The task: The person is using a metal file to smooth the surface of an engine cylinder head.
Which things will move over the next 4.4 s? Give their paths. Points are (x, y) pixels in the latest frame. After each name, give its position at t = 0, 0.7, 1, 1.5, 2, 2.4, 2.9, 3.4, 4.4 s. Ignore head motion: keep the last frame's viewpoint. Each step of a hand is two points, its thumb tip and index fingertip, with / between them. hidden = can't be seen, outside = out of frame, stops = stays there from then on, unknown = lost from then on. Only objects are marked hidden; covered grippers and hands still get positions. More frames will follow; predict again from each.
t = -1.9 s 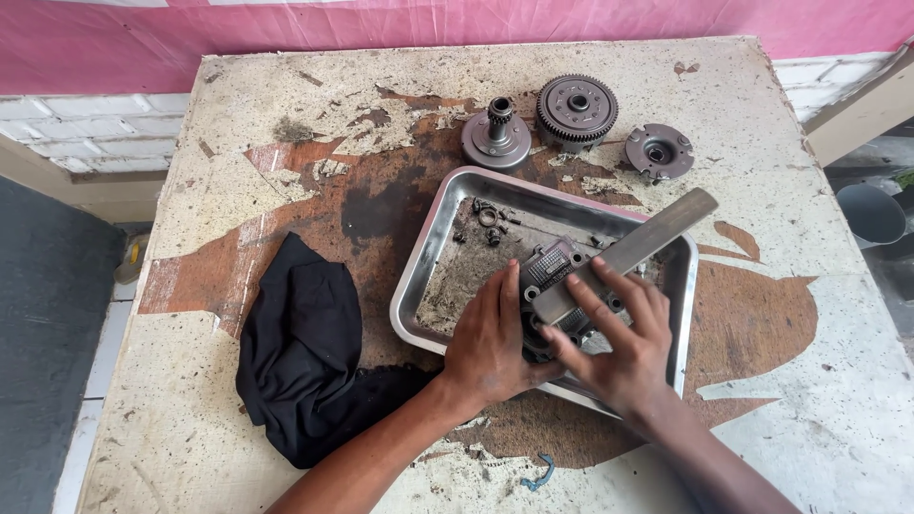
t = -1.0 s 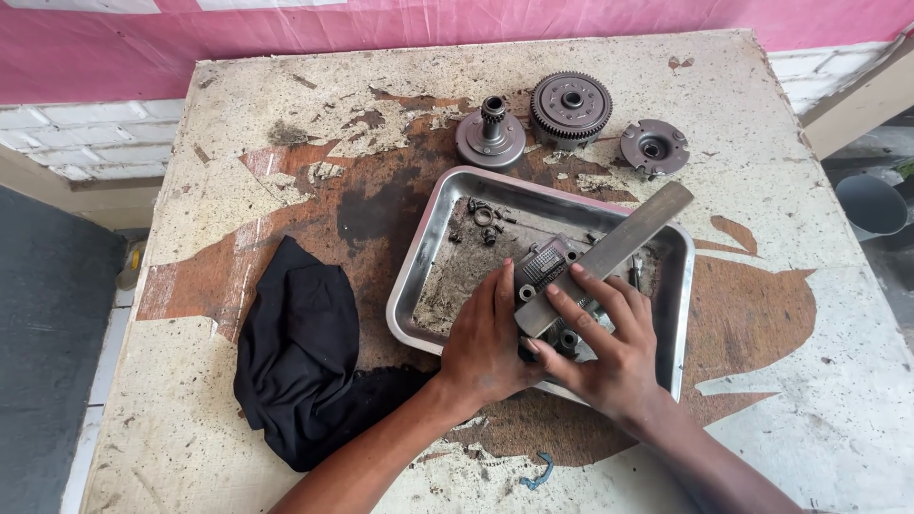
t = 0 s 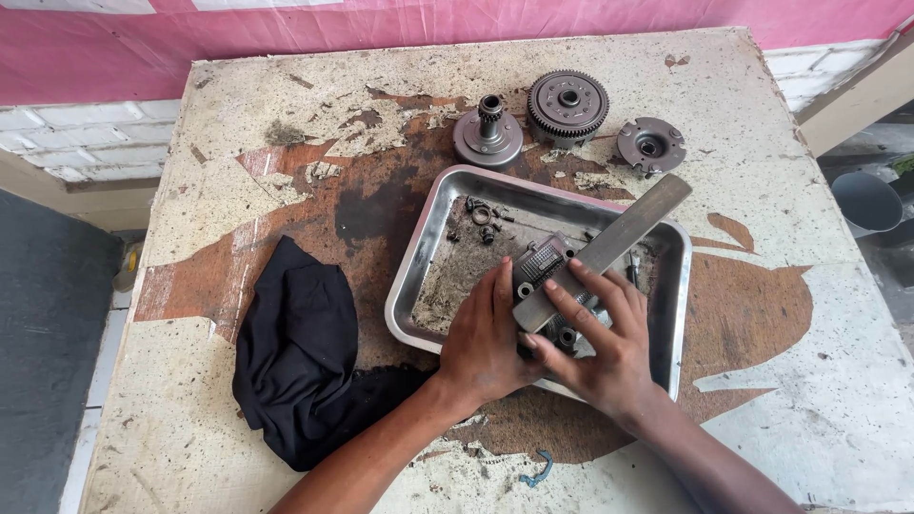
flat metal file: (603, 253) (609, 253) (602, 252) (592, 246) (633, 235) (620, 239) (606, 244) (623, 245) (616, 250)
left hand: (541, 341)/(507, 259) (553, 340)/(508, 258) (537, 340)/(506, 258) (546, 342)/(508, 259) (565, 351)/(507, 260) (566, 349)/(508, 258) stops
right hand: (527, 335)/(544, 285) (536, 324)/(566, 273) (530, 328)/(556, 279) (531, 327)/(558, 274) (558, 295)/(592, 252) (544, 306)/(577, 261) (534, 320)/(567, 269) (541, 310)/(576, 264) (538, 319)/(571, 271)

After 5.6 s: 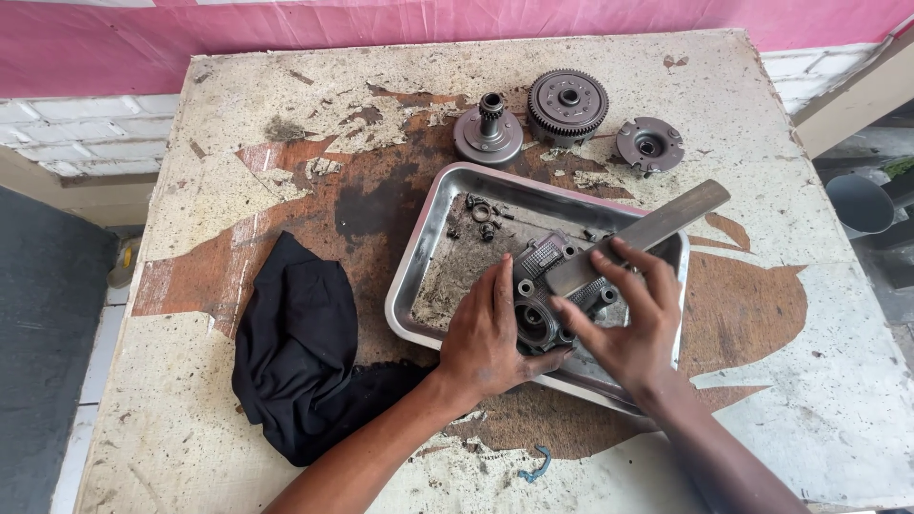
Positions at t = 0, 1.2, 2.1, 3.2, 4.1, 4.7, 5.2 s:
flat metal file: (638, 238) (626, 241) (607, 248) (608, 245) (639, 221) (633, 224) (634, 227)
left hand: (567, 348)/(508, 256) (562, 349)/(508, 259) (555, 344)/(509, 260) (556, 343)/(505, 260) (559, 347)/(503, 255) (556, 345)/(514, 281) (526, 315)/(530, 317)
right hand: (551, 298)/(587, 257) (547, 304)/(580, 260) (529, 321)/(562, 273) (531, 317)/(564, 269) (565, 281)/(598, 238) stops

